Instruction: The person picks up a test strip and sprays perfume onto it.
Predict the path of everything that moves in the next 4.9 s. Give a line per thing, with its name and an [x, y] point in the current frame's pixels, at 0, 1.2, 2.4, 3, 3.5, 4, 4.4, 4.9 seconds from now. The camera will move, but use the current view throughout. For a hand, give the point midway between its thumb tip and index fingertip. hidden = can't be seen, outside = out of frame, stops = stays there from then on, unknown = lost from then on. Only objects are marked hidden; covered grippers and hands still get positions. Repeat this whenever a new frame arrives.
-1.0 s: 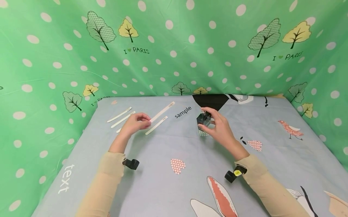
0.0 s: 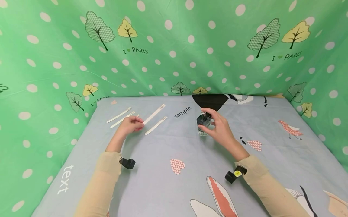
white paper test strip: [153, 115] [149, 122] stops
white paper test strip: [136, 116] [136, 116] [136, 116] [136, 116] [136, 116] [129, 124] [129, 124] [126, 126]
left hand: [141, 125] [136, 129] [125, 127] [118, 124] [114, 125] [114, 129] [114, 131] [113, 134]

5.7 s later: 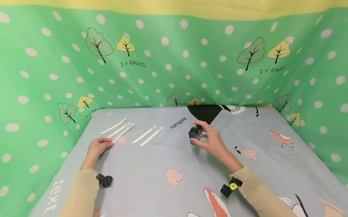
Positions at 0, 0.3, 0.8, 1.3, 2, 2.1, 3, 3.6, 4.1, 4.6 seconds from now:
white paper test strip: [122, 133] [122, 133] [131, 127] [137, 127] [149, 130] [151, 129] [159, 131] [161, 132] [165, 132] [166, 132]
left hand: [108, 144] [109, 144] [115, 138] [123, 138] [134, 140] [135, 141] [143, 141] [145, 141] [148, 141] [149, 142]

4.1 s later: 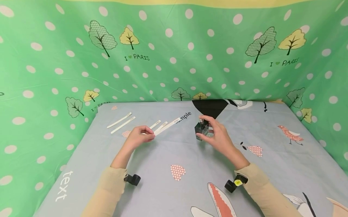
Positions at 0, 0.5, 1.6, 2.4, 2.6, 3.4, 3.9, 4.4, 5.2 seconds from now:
white paper test strip: [167, 127] [169, 127] [170, 127] [164, 125] [162, 125] [152, 122] [146, 124] [144, 126] [143, 126]
left hand: [151, 136] [153, 137] [154, 137] [149, 135] [147, 134] [139, 132] [134, 132] [131, 134] [125, 133]
right hand: [197, 126] [194, 129] [192, 131] [196, 129] [196, 129] [197, 130] stops

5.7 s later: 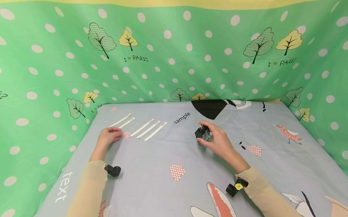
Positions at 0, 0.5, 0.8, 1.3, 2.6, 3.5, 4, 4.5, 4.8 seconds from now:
dark glass perfume bottle: [203, 134] [204, 133] [203, 133] [202, 132] [200, 130] [202, 127] [202, 126] [200, 128] [199, 129]
white paper test strip: [125, 124] [124, 125] [124, 124] [123, 124] [127, 115] [159, 117] [168, 120] [173, 123] [175, 124]
left hand: [118, 132] [111, 130] [108, 131] [109, 133] [116, 125] [147, 127] [155, 132] [160, 134] [162, 135]
right hand: [197, 131] [197, 131] [197, 131] [196, 130] [194, 128] [197, 125] [197, 124] [194, 126] [194, 126]

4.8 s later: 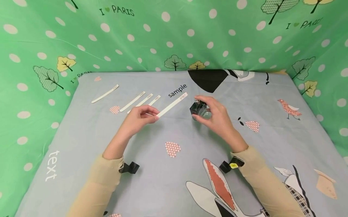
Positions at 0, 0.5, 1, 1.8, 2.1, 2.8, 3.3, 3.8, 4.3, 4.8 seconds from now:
dark glass perfume bottle: [200, 109] [200, 111] [203, 110] [206, 110] [206, 110] [208, 111] [210, 111] stops
white paper test strip: [172, 105] [174, 105] [173, 106] [157, 100] [147, 95] [130, 93] [131, 96] [128, 97] [126, 100] [126, 100]
left hand: [155, 116] [157, 116] [155, 115] [140, 109] [131, 105] [117, 101] [114, 103] [111, 103] [106, 103] [98, 100]
right hand: [193, 106] [193, 107] [197, 107] [200, 107] [201, 107] [202, 108] [205, 108] stops

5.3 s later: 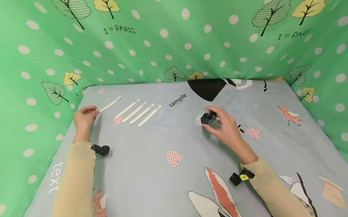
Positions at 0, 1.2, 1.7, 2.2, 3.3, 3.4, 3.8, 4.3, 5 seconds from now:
dark glass perfume bottle: [209, 119] [208, 121] [207, 121] [206, 119] [204, 119] [204, 119] [203, 119] [201, 119] [197, 118]
white paper test strip: [109, 105] [108, 106] [109, 105] [116, 100] [149, 106] [151, 106] [158, 107] [163, 108] [166, 110]
left hand: [94, 109] [93, 115] [95, 115] [102, 111] [131, 116] [133, 116] [139, 118] [143, 119] [146, 119]
right hand: [203, 117] [202, 119] [201, 119] [200, 117] [198, 117] [198, 117] [198, 116] [195, 115] [190, 116]

